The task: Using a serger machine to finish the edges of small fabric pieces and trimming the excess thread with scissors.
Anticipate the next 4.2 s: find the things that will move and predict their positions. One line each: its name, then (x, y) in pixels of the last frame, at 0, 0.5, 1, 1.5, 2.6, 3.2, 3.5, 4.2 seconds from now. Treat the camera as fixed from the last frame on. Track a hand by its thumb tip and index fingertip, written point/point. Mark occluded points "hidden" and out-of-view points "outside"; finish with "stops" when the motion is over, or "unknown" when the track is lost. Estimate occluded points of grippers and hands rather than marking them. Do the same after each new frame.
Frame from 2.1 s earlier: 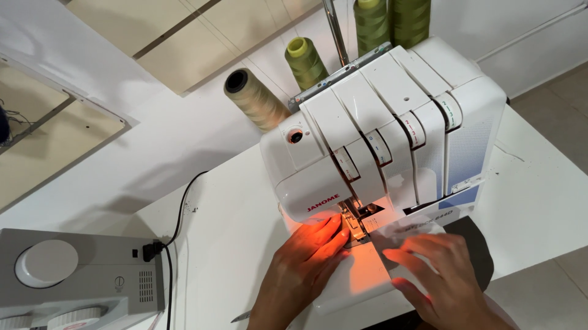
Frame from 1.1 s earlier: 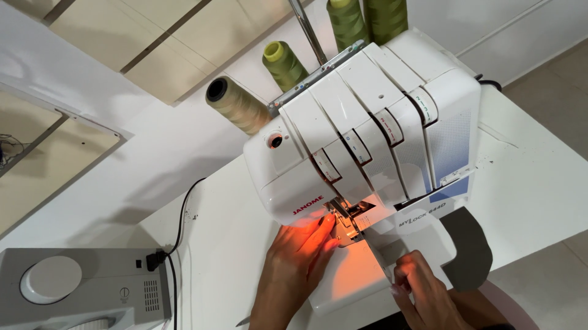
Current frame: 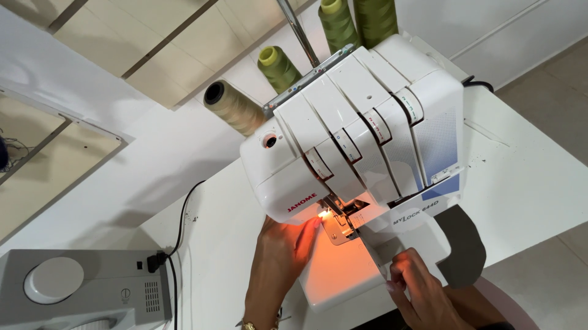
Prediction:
curved olive fabric piece: hidden (249, 180) (255, 198) (279, 231) (272, 271) (282, 260) stops
small metal scissors: (278, 318) (278, 318) (278, 318) (278, 318) outside (320, 289) (321, 280) (324, 284)
left hand: (314, 222)/(293, 251) (290, 222)/(296, 217) (297, 226)/(288, 207) (262, 238)/(247, 213) (282, 263)/(273, 268) (277, 242)/(285, 249) stops
right hand: (390, 282)/(397, 287) (391, 282)/(397, 287) outside/(305, 323) outside/(270, 312) outside/(317, 312) (294, 280)/(303, 290) (296, 270)/(317, 284) (297, 274)/(321, 289)

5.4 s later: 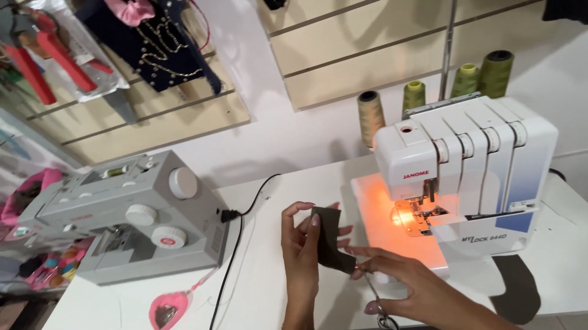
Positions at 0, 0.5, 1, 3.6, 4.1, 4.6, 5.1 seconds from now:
curved olive fabric piece: (330, 242) (324, 261) (326, 266) (299, 234) stops
curved olive fabric piece: (519, 289) (519, 289) (519, 289) (513, 284) (491, 294) (444, 275) (413, 265)
small metal scissors: (378, 304) (358, 298) (396, 313) (563, 267) (568, 267) stops
left hand: (316, 217)/(313, 211) (326, 275)/(327, 263) (338, 294)/(332, 268) (506, 324)/(515, 310) (469, 284)/(480, 277) (441, 271)/(431, 258) (385, 230)/(386, 211)
right hand: (362, 309)/(345, 270) (355, 298)/(336, 285) outside/(386, 326) (585, 285)/(562, 259) (488, 308)/(507, 304) (473, 297)/(493, 279) (424, 285)/(422, 263)

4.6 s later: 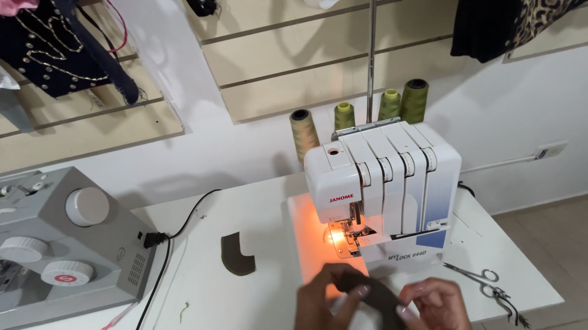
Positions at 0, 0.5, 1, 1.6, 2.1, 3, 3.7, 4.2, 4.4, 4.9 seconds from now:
curved olive fabric piece: (372, 292) (343, 284) (347, 286) (343, 277) (344, 276) (344, 275) (346, 270) (345, 268) (346, 267) (348, 263)
left hand: (366, 292)/(358, 278) (318, 250)/(319, 231) (300, 168)/(321, 160) (300, 157)/(327, 149) (300, 160)/(327, 156) (336, 271)/(346, 263) (333, 268)/(347, 255) (333, 262)/(345, 253) stops
right hand: (398, 312)/(414, 294) (353, 306)/(351, 283) (360, 302)/(351, 283) (357, 289)/(351, 264) (358, 291)/(353, 264) (357, 310)/(348, 288) (358, 308)/(348, 286) (356, 308)/(347, 288) (356, 307)/(347, 286) (359, 300)/(349, 283)

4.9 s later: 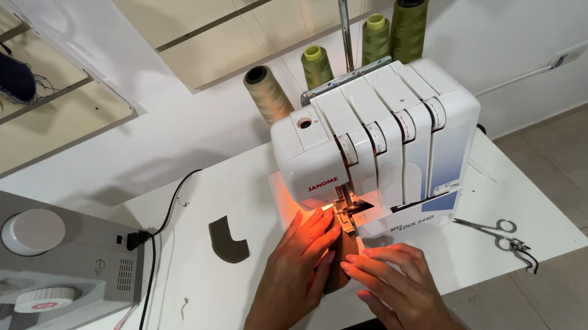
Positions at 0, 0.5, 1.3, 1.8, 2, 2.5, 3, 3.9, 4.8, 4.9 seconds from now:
curved olive fabric piece: (340, 265) (340, 264) (340, 256) (341, 251) (340, 251) (337, 246) (340, 244) (336, 233) stops
left hand: (326, 250)/(338, 240) (331, 251)/(339, 226) (332, 260)/(338, 235) (336, 255)/(339, 228) (336, 254)/(335, 222) (333, 252)/(339, 227) (333, 251)/(338, 230) (339, 249)/(333, 219) (322, 249)/(333, 240) (322, 250)/(332, 240)
right hand: (361, 288)/(348, 269) (362, 280)/(350, 265) (361, 272)/(351, 256) (362, 272)/(351, 251) (360, 276)/(349, 246) (351, 282)/(339, 261) (355, 281)/(345, 259) (362, 264)/(352, 247) (357, 266)/(355, 246) (357, 266)/(355, 246)

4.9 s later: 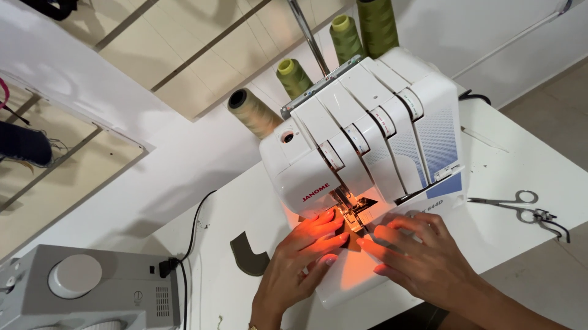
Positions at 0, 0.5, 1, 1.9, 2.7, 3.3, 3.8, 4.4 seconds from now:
curved olive fabric piece: (344, 236) (340, 229) (336, 224) (327, 219) (326, 212) (298, 225) (329, 213) (282, 207)
left hand: (332, 254)/(342, 243) (332, 258)/(341, 237) (339, 262)/(343, 234) (349, 271)/(345, 234) (353, 264)/(347, 228) (363, 264)/(348, 229) (328, 235)/(332, 215) (316, 237)/(330, 221)
right hand: (372, 264)/(367, 245) (373, 264)/(364, 241) (365, 262)/(361, 241) (370, 256)/(361, 234) (426, 245)/(423, 230) (429, 238)/(424, 223) (372, 232)/(377, 214) (353, 226)/(371, 213)

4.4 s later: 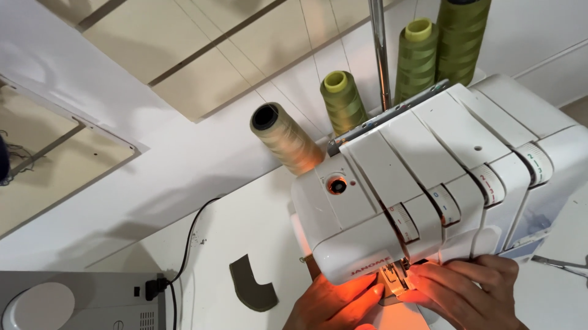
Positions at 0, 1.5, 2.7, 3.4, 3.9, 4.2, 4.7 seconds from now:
curved olive fabric piece: (312, 266) (310, 277) (308, 261) (304, 263) (314, 264) (321, 265) (315, 286)
small metal scissors: (565, 266) (565, 266) (565, 266) (565, 266) (565, 266) (552, 257) (529, 285)
left hand: (362, 322)/(375, 292) (359, 292)/(374, 292) (372, 299)/(367, 264) (371, 284)/(363, 289) (341, 284)/(361, 256) (335, 294)/(310, 252) (320, 298)/(305, 268)
right hand: (395, 289)/(421, 277) (475, 317)/(473, 321) (492, 306)/(475, 308) (492, 312)/(479, 311) (549, 283)/(555, 262) (561, 259)/(563, 258) (540, 294)/(520, 290)

